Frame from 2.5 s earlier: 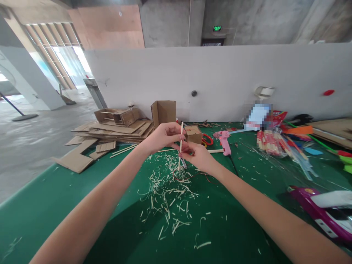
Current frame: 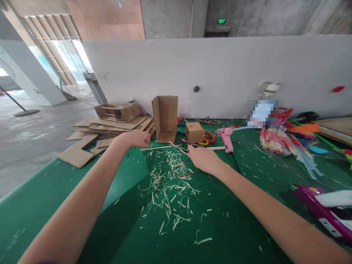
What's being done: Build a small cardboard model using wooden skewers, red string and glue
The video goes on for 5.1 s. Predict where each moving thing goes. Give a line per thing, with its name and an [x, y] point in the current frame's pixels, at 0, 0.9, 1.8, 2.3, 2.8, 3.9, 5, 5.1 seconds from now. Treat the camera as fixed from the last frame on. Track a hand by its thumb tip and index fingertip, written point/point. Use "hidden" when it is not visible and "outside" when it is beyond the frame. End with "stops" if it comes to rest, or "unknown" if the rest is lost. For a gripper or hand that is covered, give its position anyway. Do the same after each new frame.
whittled wooden skewer: [158, 148] [162, 133] [174, 149] [174, 149] [174, 147] [173, 142] [172, 138] [171, 139]
utility knife: hidden [186, 139] [183, 145] [182, 153] [183, 166] [181, 155] [182, 152] [180, 162]
right hand: [191, 153]/[192, 153] [193, 142]/[190, 143] [183, 144]/[187, 144] [183, 151]/[188, 151] [181, 162]/[188, 162] [182, 156]/[188, 157] [182, 154]/[188, 154] [181, 158]/[188, 157]

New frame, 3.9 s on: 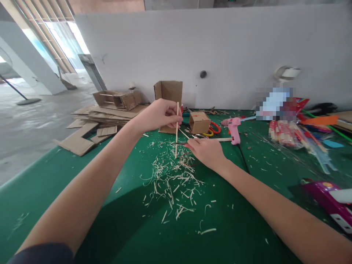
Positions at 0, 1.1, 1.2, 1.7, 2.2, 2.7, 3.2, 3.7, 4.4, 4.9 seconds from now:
utility knife: [186, 144] [185, 141] [184, 152] [185, 143] [185, 143] [185, 141] [183, 152] [185, 141] [184, 155] [183, 153]
right hand: [185, 146]/[192, 147] [185, 144]/[192, 145] [184, 148]/[192, 148] [184, 145]/[191, 146] [185, 144]/[192, 145] [187, 144]/[193, 145] [184, 149]/[191, 150] [185, 143]/[191, 145] [183, 152]/[190, 155] [184, 153]/[191, 154]

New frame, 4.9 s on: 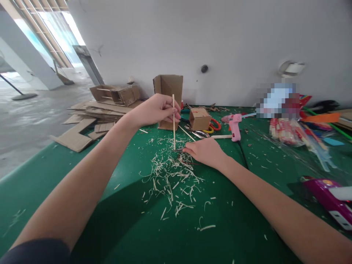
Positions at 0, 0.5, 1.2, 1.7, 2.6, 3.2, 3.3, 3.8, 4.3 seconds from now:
utility knife: [184, 150] [187, 139] [185, 127] [188, 118] [188, 118] [186, 121] [187, 125] [187, 127] [186, 134]
left hand: [179, 112]/[181, 114] [181, 112]/[180, 116] [175, 98]/[182, 102] [182, 99]/[180, 104] [182, 101]/[176, 105] stops
right hand: [184, 150]/[192, 151] [189, 138]/[191, 139] [188, 127]/[187, 127] [191, 121]/[191, 123] [191, 122]/[192, 124] [191, 121]/[193, 125] [189, 128]/[192, 132] stops

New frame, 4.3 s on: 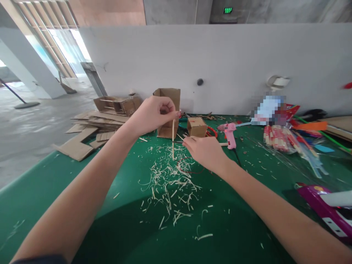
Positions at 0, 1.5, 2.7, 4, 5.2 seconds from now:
whittled wooden skewer: [173, 136] [175, 136] [174, 135] [173, 135] [162, 146]
utility knife: [183, 143] [183, 146] [182, 142] [180, 149] [191, 138]
left hand: [179, 114]/[173, 119] [178, 114]/[181, 118] [177, 115]/[179, 117] [175, 113]/[179, 117] [166, 147]/[169, 145]
right hand: [186, 139]/[189, 141] [186, 142]/[188, 143] [184, 141]/[188, 143] [179, 150]/[181, 151] [193, 147]/[186, 130]

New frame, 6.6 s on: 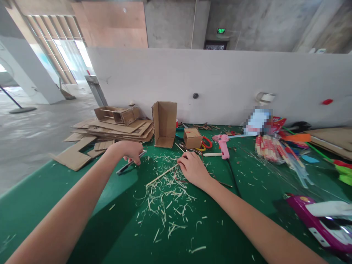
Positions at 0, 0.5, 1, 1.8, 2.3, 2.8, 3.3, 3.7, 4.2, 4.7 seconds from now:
whittled wooden skewer: [163, 174] [164, 147] [185, 134] [204, 134] [166, 139] [164, 136] [164, 138] [165, 137] [175, 124] [189, 122]
tall open cardboard frame: [164, 125] [164, 125] [157, 128] [169, 138] [169, 139] [169, 139] [170, 139] [170, 139] [168, 141] [168, 141]
left hand: [139, 163]/[136, 160] [156, 129]/[150, 120] [144, 129]/[142, 130] [159, 149]/[155, 150] [159, 117]/[165, 107] [164, 122]/[165, 114] [163, 120]/[167, 117] [162, 118]/[167, 118] [154, 111]/[150, 114] [161, 132]/[163, 119]
right hand: [180, 163]/[177, 162] [183, 155]/[179, 154] [192, 147]/[189, 143] [208, 125]/[202, 131] [165, 128]/[165, 135] [162, 140]/[163, 146] [162, 140]/[162, 145] [165, 153]/[164, 155] [194, 136]/[192, 136] [201, 113]/[201, 112]

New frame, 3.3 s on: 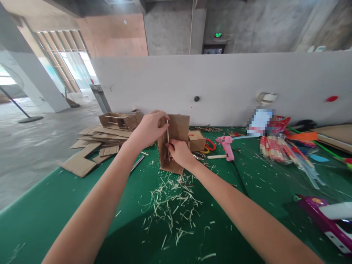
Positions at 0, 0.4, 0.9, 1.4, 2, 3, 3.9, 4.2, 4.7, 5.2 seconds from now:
whittled wooden skewer: [168, 142] [169, 141] [179, 128] [193, 126] [171, 148] [169, 145] [167, 142] [179, 119] [203, 133] [239, 121]
tall open cardboard frame: [174, 143] [174, 143] [172, 145] [172, 145] [173, 145] [173, 145] [172, 144] [170, 144] [164, 140] [166, 142]
small cardboard box: [197, 141] [197, 141] [197, 141] [197, 141] [197, 141] [197, 141] [197, 141] [196, 141] [195, 142] [200, 129]
left hand: [166, 124]/[170, 121] [166, 122]/[170, 122] [158, 116]/[154, 119] [165, 136]/[167, 124] [173, 133]/[178, 127] [169, 128]/[171, 129] [166, 121]/[168, 123] [160, 127]/[163, 118] [157, 127]/[157, 121] [180, 131]/[181, 121]
right hand: [166, 144]/[166, 149] [170, 157]/[168, 159] [198, 139]/[195, 139] [204, 117]/[204, 115] [180, 133]/[181, 125] [168, 156]/[168, 158] [168, 155]/[168, 158] [177, 146]/[178, 148] [192, 134]/[199, 128] [207, 120]/[200, 117]

